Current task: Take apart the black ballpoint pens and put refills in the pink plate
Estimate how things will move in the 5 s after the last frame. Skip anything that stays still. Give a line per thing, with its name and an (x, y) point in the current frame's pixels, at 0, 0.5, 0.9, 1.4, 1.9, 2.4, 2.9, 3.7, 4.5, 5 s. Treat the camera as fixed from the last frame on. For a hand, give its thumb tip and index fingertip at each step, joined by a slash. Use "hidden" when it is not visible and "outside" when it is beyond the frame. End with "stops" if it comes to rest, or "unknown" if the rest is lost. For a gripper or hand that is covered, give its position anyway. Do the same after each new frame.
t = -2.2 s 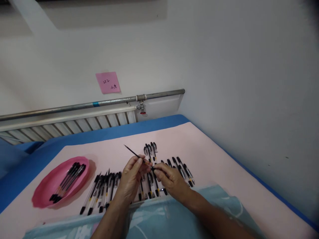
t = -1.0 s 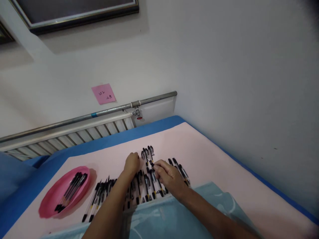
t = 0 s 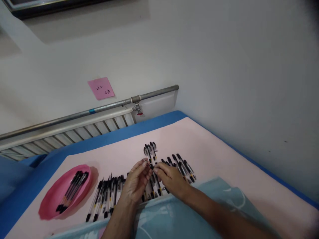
black-grip pen barrel: (156, 171) (156, 170) (156, 170) (156, 170) (155, 171) (156, 172) (155, 172) (156, 174) (167, 167) (159, 169)
left hand: (146, 162)/(145, 159) (149, 164)/(148, 161) (151, 165)/(149, 165) (150, 164)/(151, 161) (148, 163)/(149, 160) (149, 165)/(150, 166) (150, 166)/(150, 167) (151, 167)/(150, 170) (145, 155)/(143, 153) (142, 157)/(142, 155)
right hand: (155, 168)/(155, 175) (156, 167)/(156, 174) (156, 168)/(156, 174) (155, 168)/(156, 176) (155, 169)/(155, 176) (154, 170)/(156, 178) (154, 169)/(155, 176) (153, 170)/(155, 176) (163, 158)/(163, 165) (159, 167)/(161, 176)

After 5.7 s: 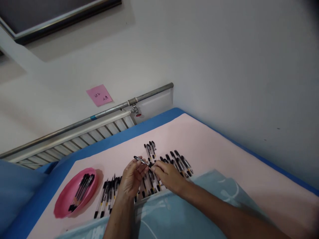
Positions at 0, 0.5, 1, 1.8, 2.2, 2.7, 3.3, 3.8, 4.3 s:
black-grip pen barrel: (148, 152) (148, 152) (148, 152) (148, 152) (148, 152) (147, 150) (158, 158) (169, 148) (167, 149)
clear and black pen cap: (139, 159) (148, 165) (145, 166) hidden hidden hidden hidden hidden hidden
left hand: (141, 160)/(141, 158) (152, 167)/(150, 169) (153, 171)/(151, 173) unknown
right hand: (153, 166)/(155, 174) (157, 173)/(150, 160) (148, 175)/(144, 166) (150, 181)/(146, 176) (151, 185)/(146, 187) (154, 185)/(150, 186) (160, 157)/(158, 156) (165, 148)/(169, 154) (163, 151)/(170, 157)

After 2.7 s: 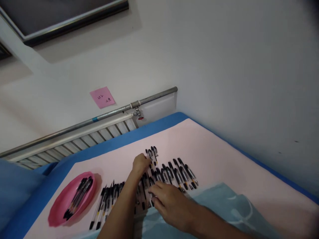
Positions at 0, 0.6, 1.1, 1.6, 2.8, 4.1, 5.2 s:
black-grip pen barrel: (149, 156) (159, 167) (172, 157) (170, 158) (158, 180) (161, 187) (167, 167)
left hand: (148, 159)/(146, 160) (156, 165)/(155, 168) (147, 159)/(146, 160) unknown
right hand: (155, 198)/(150, 199) (163, 166)/(160, 164) (168, 157)/(172, 164) (166, 160)/(173, 166) (157, 182)/(159, 187) (155, 183)/(161, 189) (164, 167)/(169, 173)

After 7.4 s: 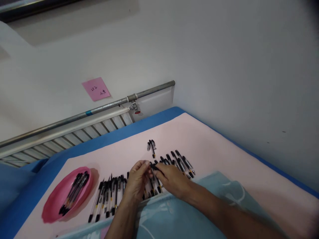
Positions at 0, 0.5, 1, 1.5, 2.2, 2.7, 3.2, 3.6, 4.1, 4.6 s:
black-grip pen barrel: (158, 171) (158, 172) (156, 170) (157, 170) (157, 169) (157, 169) (157, 169) (157, 169) (158, 176) (161, 163)
small silver pen tip: (150, 163) hidden hidden hidden hidden (150, 163) (149, 163) (150, 164) (152, 159) (154, 154)
left hand: (149, 161)/(149, 164) (149, 162)/(151, 165) (149, 162)/(148, 165) (149, 162)/(147, 168) (149, 161)/(149, 166) (149, 162)/(149, 162) (149, 162)/(150, 160) (150, 162)/(151, 160) (149, 163)/(148, 166) (148, 144)/(147, 144)
right hand: (156, 170)/(156, 175) (153, 173)/(155, 178) (154, 171)/(155, 170) (157, 170)/(157, 173) (156, 169)/(155, 173) (156, 169)/(155, 172) (156, 169)/(156, 173) (155, 169)/(155, 174) (153, 170)/(155, 175) (161, 161)/(162, 166)

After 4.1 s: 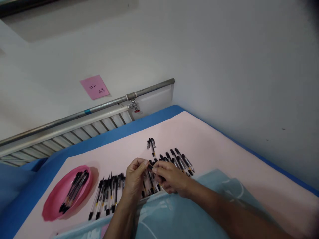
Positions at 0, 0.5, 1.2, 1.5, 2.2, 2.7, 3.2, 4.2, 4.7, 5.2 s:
black-grip pen barrel: (158, 174) (161, 161) (158, 163) (157, 165) (157, 167) (158, 168) (158, 167) (94, 168) (78, 182) hidden
clear and black pen cap: (148, 144) (149, 144) (140, 149) (139, 154) (139, 155) (146, 158) (147, 159) (90, 158) (82, 175) hidden
left hand: (149, 161)/(148, 165) (148, 143)/(146, 143) (138, 149)/(139, 147) (138, 154)/(138, 152) (141, 155)/(139, 156) (147, 159)/(145, 159) (148, 159)/(146, 160) (95, 165)/(98, 166) (84, 175)/(84, 178) (149, 148)/(148, 150)
right hand: (153, 168)/(155, 173) (160, 159)/(161, 164) (158, 162)/(158, 168) (156, 165)/(155, 170) (156, 166)/(155, 170) (156, 169)/(155, 168) (158, 169)/(156, 172) (151, 177)/(149, 174) (153, 176)/(151, 178) (157, 179)/(157, 183)

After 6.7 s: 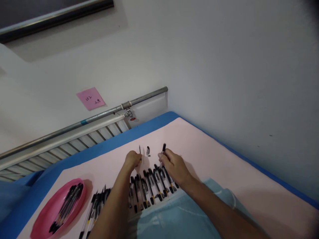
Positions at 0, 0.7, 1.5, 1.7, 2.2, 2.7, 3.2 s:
black-grip pen barrel: (163, 152) (151, 171) (150, 175) (150, 175) (156, 161) (155, 162) (148, 175)
thin black pen refill: (140, 152) (125, 162) (125, 163) (125, 163) hidden hidden hidden
small silver pen tip: (149, 156) (149, 156) (149, 156) (149, 156) (149, 156) (143, 157) (132, 164)
left hand: (143, 149)/(142, 154) (130, 163)/(130, 160) (129, 163)/(130, 161) (132, 164)/(132, 162) (140, 160)/(141, 159) (145, 157)/(144, 157) (132, 165)/(132, 162)
right hand: (160, 153)/(163, 161) (147, 175)/(146, 176) (146, 178)/(144, 181) (147, 178)/(145, 180) (153, 165)/(152, 167) (153, 164)/(152, 168) (145, 177)/(145, 182)

